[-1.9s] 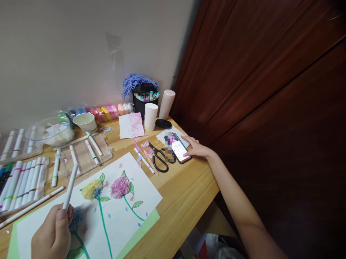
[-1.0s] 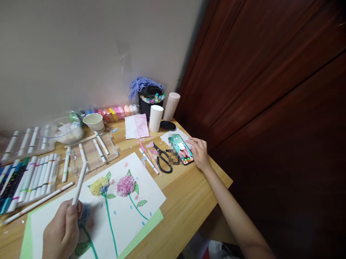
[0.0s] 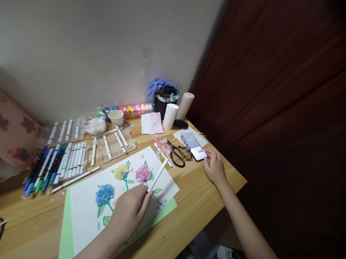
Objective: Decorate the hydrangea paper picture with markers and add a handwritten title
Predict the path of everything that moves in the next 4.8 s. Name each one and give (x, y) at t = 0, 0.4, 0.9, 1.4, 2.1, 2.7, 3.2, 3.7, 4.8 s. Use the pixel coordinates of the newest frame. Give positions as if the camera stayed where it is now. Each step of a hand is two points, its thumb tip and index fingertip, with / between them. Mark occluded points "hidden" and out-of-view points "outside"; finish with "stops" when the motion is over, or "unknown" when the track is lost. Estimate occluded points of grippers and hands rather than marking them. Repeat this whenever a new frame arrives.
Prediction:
white marker with black brush tip: (156, 178) (167, 173) (171, 167) (170, 166) (170, 168) (173, 174) (188, 217) (191, 171) (166, 176)
white paper hydrangea picture: (125, 193) (125, 193) (125, 193) (125, 193) (125, 193) (125, 193) (125, 193) (125, 193) (120, 208)
left hand: (150, 193)/(143, 205) (163, 187)/(156, 198) (167, 179)/(161, 191) (167, 178)/(160, 189) (166, 181)/(159, 192) (165, 186)/(159, 199) (168, 234)/(168, 246) (30, 250)/(45, 237) (64, 235)/(67, 241)
right hand: (204, 158)/(202, 149) (209, 158)/(206, 149) (198, 144)/(194, 136) (199, 145)/(196, 139) (209, 150)/(203, 145) (194, 164)/(194, 157) (159, 227)/(143, 227) (179, 164)/(180, 165) (161, 175)/(157, 172)

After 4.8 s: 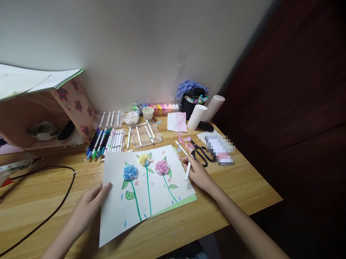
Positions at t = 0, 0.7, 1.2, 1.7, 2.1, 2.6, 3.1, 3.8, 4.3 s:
white marker with black brush tip: (189, 168) (188, 159) (212, 157) (218, 158) (161, 175) (149, 158) stops
white paper hydrangea picture: (148, 183) (135, 180) (163, 165) (176, 171) stops
left hand: (115, 186)/(114, 193) (93, 182)/(89, 187) (126, 167)/(129, 173) (141, 175)/(138, 184) (138, 180)/(135, 178) (140, 185)/(140, 172) (139, 184)/(141, 173) stops
right hand: (184, 166)/(181, 163) (184, 155)/(180, 150) (198, 153)/(196, 151) (208, 152)/(209, 144) (154, 169)/(149, 165) (142, 160)/(139, 157) (142, 161)/(140, 159) (143, 161)/(142, 160) (143, 162)/(142, 162)

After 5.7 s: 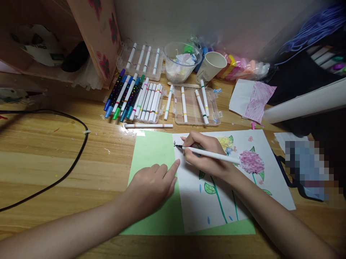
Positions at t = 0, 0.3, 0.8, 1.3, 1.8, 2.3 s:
right hand: (189, 151)/(189, 152) (187, 153)/(189, 155) (188, 146)/(187, 142) (189, 147)/(191, 147) stops

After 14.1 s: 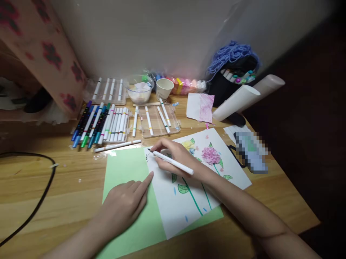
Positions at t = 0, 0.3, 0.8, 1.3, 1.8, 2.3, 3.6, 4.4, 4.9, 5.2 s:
white marker with black brush tip: (171, 161) (174, 152) (173, 153) (176, 152) (172, 159) (174, 161) (174, 164) (174, 166) (176, 167) (177, 168)
right hand: (159, 159)/(155, 152) (161, 154)/(163, 149) (164, 155)/(163, 150) (162, 155)/(164, 153) (157, 161)/(158, 160) (159, 160)/(160, 159) (158, 162)/(158, 163) (158, 163)/(159, 166) (160, 162)/(162, 165) (161, 163)/(163, 167)

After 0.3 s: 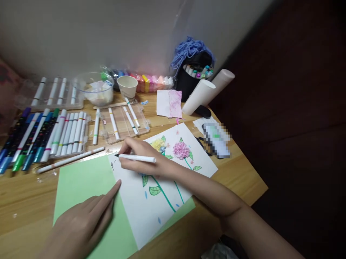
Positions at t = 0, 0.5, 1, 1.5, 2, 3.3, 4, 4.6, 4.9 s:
white marker with black brush tip: (136, 158) (135, 159) (141, 156) (138, 165) (141, 166) (140, 169) (140, 172) stops
right hand: (120, 162)/(122, 157) (124, 164)/(122, 158) (125, 162)/(128, 160) (123, 169)/(123, 169) (126, 167)/(125, 167) (124, 170)/(123, 172) (124, 171)/(124, 175) (126, 170)/(127, 173) (126, 171)/(127, 176)

